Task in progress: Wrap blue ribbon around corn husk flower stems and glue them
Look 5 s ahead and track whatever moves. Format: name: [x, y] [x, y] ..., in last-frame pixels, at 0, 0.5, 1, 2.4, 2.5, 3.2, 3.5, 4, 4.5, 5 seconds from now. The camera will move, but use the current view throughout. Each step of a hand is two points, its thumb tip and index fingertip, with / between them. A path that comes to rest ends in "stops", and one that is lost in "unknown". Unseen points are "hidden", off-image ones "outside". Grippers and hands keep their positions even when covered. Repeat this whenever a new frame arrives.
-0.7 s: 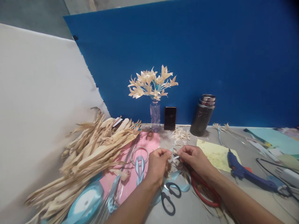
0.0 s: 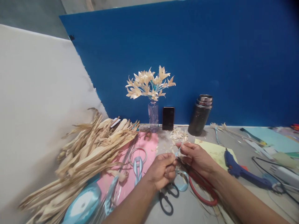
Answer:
corn husk flower with blue ribbon-wrapped stem: [178, 152] [179, 153] [180, 153] [167, 139] [168, 139] [182, 154] [182, 154] [182, 157] [179, 155] [181, 153]
left hand: [177, 155]/[174, 161] [176, 158]/[177, 162] [181, 158]/[176, 163] [170, 149]/[167, 154] [171, 150]/[167, 154] [183, 162]/[178, 167] [182, 161]/[177, 164] [183, 165]/[178, 165] [179, 161]/[175, 163] [178, 162]/[175, 160]
right hand: [180, 146]/[176, 145] [180, 144]/[186, 151] [181, 144]/[185, 150] [184, 146]/[182, 146] [185, 144]/[184, 145] [182, 147]/[183, 152] [182, 145]/[188, 150] [180, 142]/[192, 151] [182, 142]/[183, 147] [183, 141]/[187, 149]

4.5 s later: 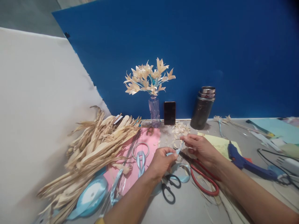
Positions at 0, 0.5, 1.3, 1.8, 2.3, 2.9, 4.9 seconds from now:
corn husk flower with blue ribbon-wrapped stem: [180, 148] [182, 146] [173, 145] [185, 136] [200, 130] [214, 124] [202, 137]
dark blue hot glue gun: [240, 161] [240, 161] [240, 159] [242, 161] [244, 158] outside hidden
left hand: [180, 154]/[176, 156] [179, 155]/[176, 154] [175, 150]/[170, 150] [188, 140]/[182, 141] unknown
right hand: [182, 136]/[184, 141] [183, 135]/[188, 142] [249, 159]/[244, 156] [257, 170]/[243, 159] [260, 171]/[247, 160] [295, 157]/[280, 151] unknown

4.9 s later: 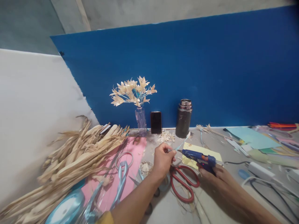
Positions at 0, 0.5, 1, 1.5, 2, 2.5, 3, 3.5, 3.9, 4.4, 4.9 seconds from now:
corn husk flower with blue ribbon-wrapped stem: [180, 146] [181, 146] [179, 146] [181, 145] [192, 152] [196, 158] [194, 159] [197, 161] [194, 157] [198, 161] [194, 156]
left hand: [175, 151]/[172, 151] [177, 151]/[172, 151] [176, 151]/[171, 150] [179, 150]/[172, 149] [187, 162]/[177, 158] [188, 168]/[179, 165] [189, 167]/[183, 167] [190, 167]/[185, 170] [189, 166]/[186, 174] [191, 167]/[188, 174] [188, 164]/[186, 177]

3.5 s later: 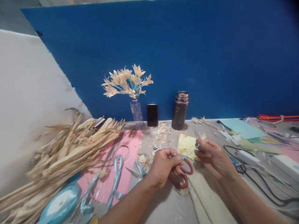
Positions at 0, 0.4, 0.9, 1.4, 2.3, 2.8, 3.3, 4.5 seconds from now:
corn husk flower with blue ribbon-wrapped stem: [192, 151] [189, 147] [193, 151] [190, 146] [194, 151] [194, 149] [177, 136] hidden
dark blue hot glue gun: hidden hidden hidden hidden hidden hidden [213, 158] [263, 141]
left hand: [186, 157]/[180, 160] [184, 156]/[181, 164] [186, 157]/[183, 163] [183, 155]/[181, 166] [185, 161]/[188, 163] [187, 159]/[184, 163] [176, 150]/[172, 155] [189, 131]/[185, 130]
right hand: [199, 141]/[202, 145] [200, 140]/[197, 141] [199, 142]/[203, 147] [199, 142]/[196, 141] [199, 140]/[205, 148] [201, 139]/[205, 146] [212, 143]/[210, 144] [250, 150]/[247, 148]

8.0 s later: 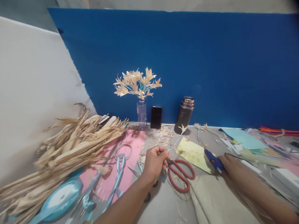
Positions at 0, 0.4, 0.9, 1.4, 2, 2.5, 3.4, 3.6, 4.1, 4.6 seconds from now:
corn husk flower with blue ribbon-wrapped stem: [176, 142] [189, 150] [194, 154] [193, 157] [193, 152] [192, 157] [169, 157] [161, 125] [151, 135] [152, 136]
left hand: [169, 152]/[167, 155] [181, 159]/[176, 161] [185, 163]/[179, 166] [182, 163]/[181, 168] [175, 160]/[175, 167] [186, 167]/[179, 172] [170, 158]/[169, 159] [155, 143]/[151, 146] [149, 147]/[145, 152] [150, 149]/[149, 153]

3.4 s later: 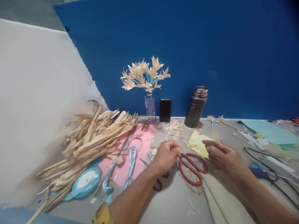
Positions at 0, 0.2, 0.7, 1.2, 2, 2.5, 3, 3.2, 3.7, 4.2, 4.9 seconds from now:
corn husk flower with blue ribbon-wrapped stem: [180, 151] [170, 118] [160, 128] [162, 129] [173, 133] [170, 132] [169, 140] [169, 137] [172, 138] [168, 134] [174, 136]
left hand: [180, 151]/[180, 152] [165, 136]/[160, 139] [158, 139]/[155, 145] [159, 142]/[158, 146] [166, 146]/[163, 150] [163, 145]/[161, 143] [161, 148]/[163, 150] [161, 147]/[160, 148] [162, 149]/[162, 150] [167, 149]/[165, 151] [163, 150]/[163, 153]
right hand: [208, 144]/[204, 142] [207, 143]/[205, 145] [170, 143]/[172, 147] [168, 141]/[171, 148] [166, 142]/[170, 148] [163, 146]/[168, 152] [165, 145]/[170, 151] [165, 143]/[167, 149] [170, 148]/[163, 149] [169, 148]/[168, 149] [165, 147]/[172, 153]

